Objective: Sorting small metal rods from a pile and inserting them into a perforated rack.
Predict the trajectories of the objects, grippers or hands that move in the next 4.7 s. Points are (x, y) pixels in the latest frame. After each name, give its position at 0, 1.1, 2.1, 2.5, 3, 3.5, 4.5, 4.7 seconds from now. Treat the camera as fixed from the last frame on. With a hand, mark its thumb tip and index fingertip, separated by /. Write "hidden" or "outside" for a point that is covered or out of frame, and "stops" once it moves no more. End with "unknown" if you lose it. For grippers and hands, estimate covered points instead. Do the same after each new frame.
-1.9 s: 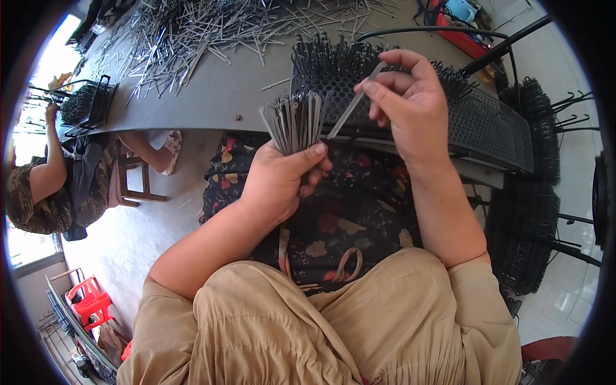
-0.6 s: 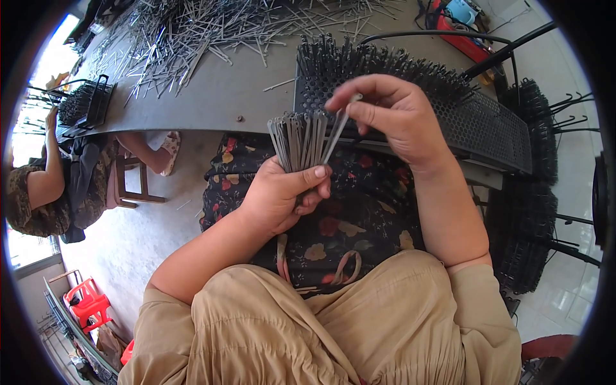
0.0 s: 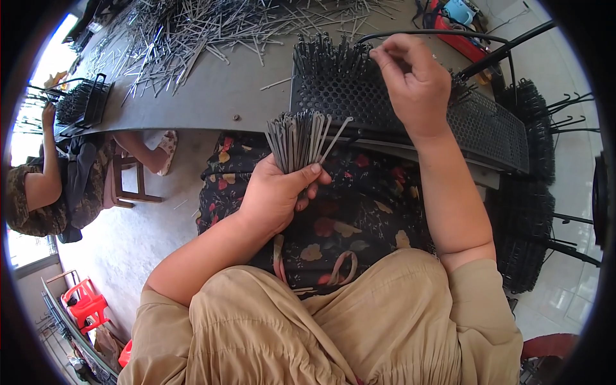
bundle of thin metal rods: (297, 143) (300, 146) (296, 147) (294, 148) (299, 148) (309, 150) (305, 149) (316, 153)
thin metal rod: hidden hidden hidden hidden (335, 143) (351, 152) hidden hidden
thin metal rod: hidden hidden hidden hidden hidden (338, 145) (353, 146) (426, 76)
right hand: (380, 50)/(390, 45) (385, 58)/(388, 56) (393, 63)/(392, 54) (346, 132)/(350, 125) (401, 63)/(407, 47) (371, 120)/(371, 104) (369, 126)/(368, 106) (421, 78)/(441, 65)

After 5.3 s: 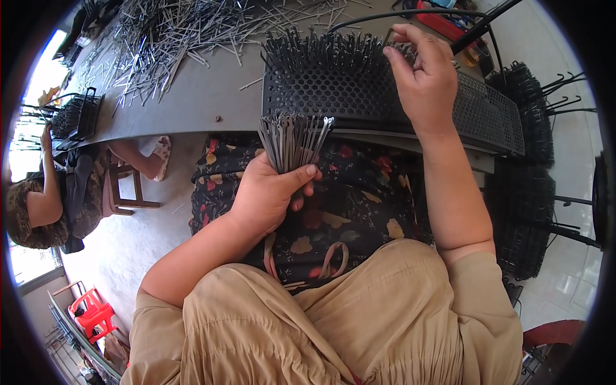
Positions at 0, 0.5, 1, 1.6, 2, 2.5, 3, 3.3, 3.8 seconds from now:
thin metal rod: hidden (322, 140) (321, 139) (415, 50) hidden hidden hidden hidden hidden
thin metal rod: hidden hidden hidden (318, 142) (319, 142) (370, 109) (414, 48) (406, 43) (408, 46)
right hand: (393, 44)/(402, 35) (389, 48)/(396, 41) (320, 146)/(321, 133) (410, 51)/(433, 43) (395, 60)/(397, 59) (379, 89)/(387, 73) (405, 51)/(433, 41) (412, 47)/(424, 37) (408, 47)/(415, 40)

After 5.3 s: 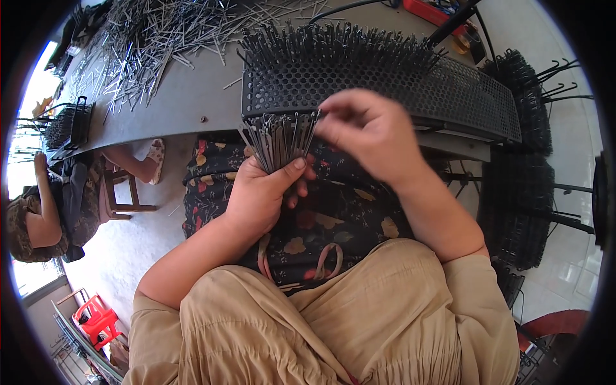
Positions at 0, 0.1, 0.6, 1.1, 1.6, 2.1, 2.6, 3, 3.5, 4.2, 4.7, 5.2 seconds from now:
bundle of thin metal rods: (277, 143) (280, 144) (283, 145) (279, 143) (285, 144) (287, 146) (292, 147) (286, 142) (333, 125) (334, 127) (327, 129) (327, 129)
thin metal rod: (312, 132) (316, 132) (322, 131) (359, 100) hidden hidden hidden hidden hidden hidden hidden hidden
thin metal rod: hidden hidden hidden (313, 129) (323, 132) (377, 87) (420, 38) hidden hidden hidden hidden hidden
thin metal rod: hidden hidden hidden hidden hidden hidden hidden (316, 135) (427, 58) (411, 41) (415, 39) hidden
left hand: (300, 160)/(306, 159) (303, 160)/(309, 159) (306, 164)/(313, 161) (301, 162)/(305, 165) (307, 164)/(308, 169) (310, 167)/(313, 167) (312, 167)/(313, 168) (308, 160)/(314, 162) (346, 153)/(352, 148) (358, 149)/(355, 149) (351, 149)/(349, 150) (344, 152)/(348, 147)
right hand: (329, 121)/(330, 110) (317, 143)/(317, 133) (326, 128)/(321, 110) (373, 83)/(387, 60) (403, 44)/(411, 29) (383, 78)/(403, 51) (414, 42)/(429, 26) (387, 71)/(386, 61) (422, 62)/(445, 41) (411, 45)/(415, 25) (420, 42)/(421, 26) (413, 60)/(411, 53)

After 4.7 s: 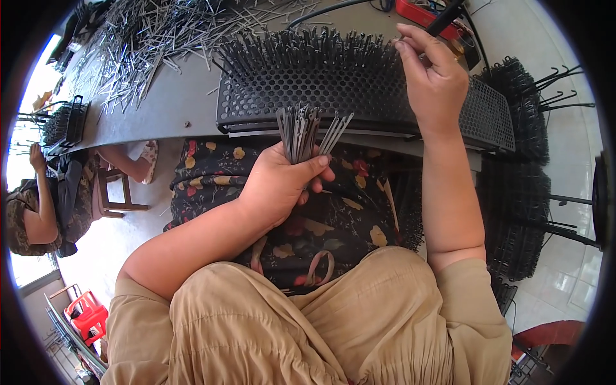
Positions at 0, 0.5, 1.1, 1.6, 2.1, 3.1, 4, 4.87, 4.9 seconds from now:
thin metal rod: hidden (334, 131) (424, 48) hidden hidden hidden hidden hidden hidden
thin metal rod: hidden hidden (335, 137) (333, 131) (437, 57) hidden hidden hidden hidden
thin metal rod: hidden hidden hidden hidden (331, 138) (326, 132) (423, 47) hidden hidden
thin metal rod: hidden hidden hidden hidden hidden hidden (336, 143) (448, 61) (448, 60)
right hand: (401, 44)/(402, 27) (392, 63)/(390, 57) (415, 51)/(439, 40) (383, 81)/(385, 71) (421, 62)/(447, 52) (337, 133)/(341, 101) (418, 54)/(437, 35) (438, 62)/(464, 54) (437, 62)/(463, 54)

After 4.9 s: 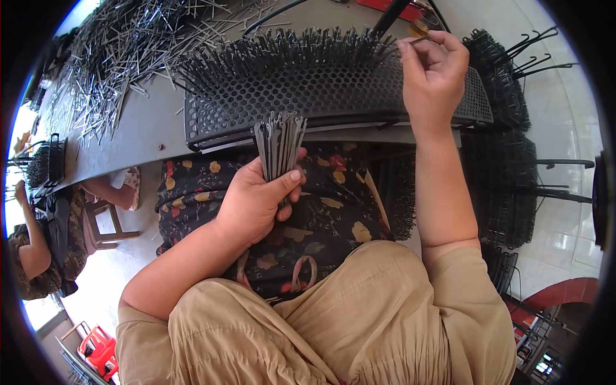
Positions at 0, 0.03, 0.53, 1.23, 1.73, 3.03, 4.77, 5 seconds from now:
bundle of thin metal rods: (279, 147) (281, 146) (278, 145) (273, 143) (273, 145) (196, 151) (177, 144) (174, 145)
thin metal rod: (412, 42) (411, 42) (389, 42) hidden hidden hidden hidden hidden
left hand: (298, 172)/(301, 161) (297, 171)/(301, 160) (297, 169)/(296, 164) (294, 163)/(292, 161) (295, 164)/(296, 162) (218, 161)/(218, 160) (192, 157)/(195, 157) (189, 158)/(193, 157)
right hand: (401, 45)/(428, 34) (401, 45)/(427, 33) (387, 47)/(404, 28) (391, 50)/(392, 42) (316, 139)/(315, 124) (226, 105)/(231, 87) (198, 93)/(195, 80) (198, 92)/(208, 64)

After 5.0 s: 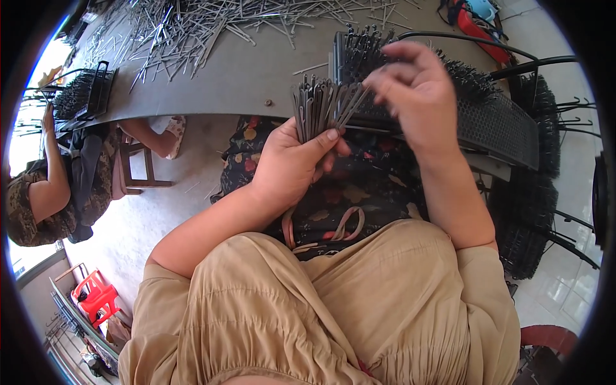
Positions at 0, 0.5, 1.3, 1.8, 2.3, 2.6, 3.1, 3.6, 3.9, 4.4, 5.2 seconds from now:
bundle of thin metal rods: (317, 111) (315, 113) (321, 115) (317, 112) (339, 120) (335, 118) (345, 122) (343, 123) (343, 121) (346, 125) (354, 127)
thin metal rod: (355, 106) (395, 50) hidden hidden hidden hidden hidden hidden hidden hidden hidden
thin metal rod: hidden hidden (359, 106) (356, 99) (410, 58) hidden hidden hidden hidden hidden hidden
thin metal rod: hidden hidden hidden hidden hidden hidden (375, 120) (426, 60) (414, 56) hidden hidden
left hand: (335, 130)/(336, 130) (333, 132)/(334, 135) (337, 134)/(341, 135) (337, 131)/(342, 133) (351, 143)/(357, 133) (346, 140)/(349, 137) (354, 145)/(356, 145) (353, 145)/(352, 147) (353, 144)/(352, 146) (358, 145)/(361, 147) (360, 151)/(360, 156)
right hand: (375, 75)/(384, 52) (401, 51)/(411, 44) (419, 51)/(435, 38) (391, 79)/(391, 58) (418, 52)/(431, 41) (391, 83)/(388, 75) (400, 93)/(397, 90) (432, 59)/(448, 54) (412, 58)/(426, 48) (377, 120)/(379, 108) (464, 65)/(469, 59)

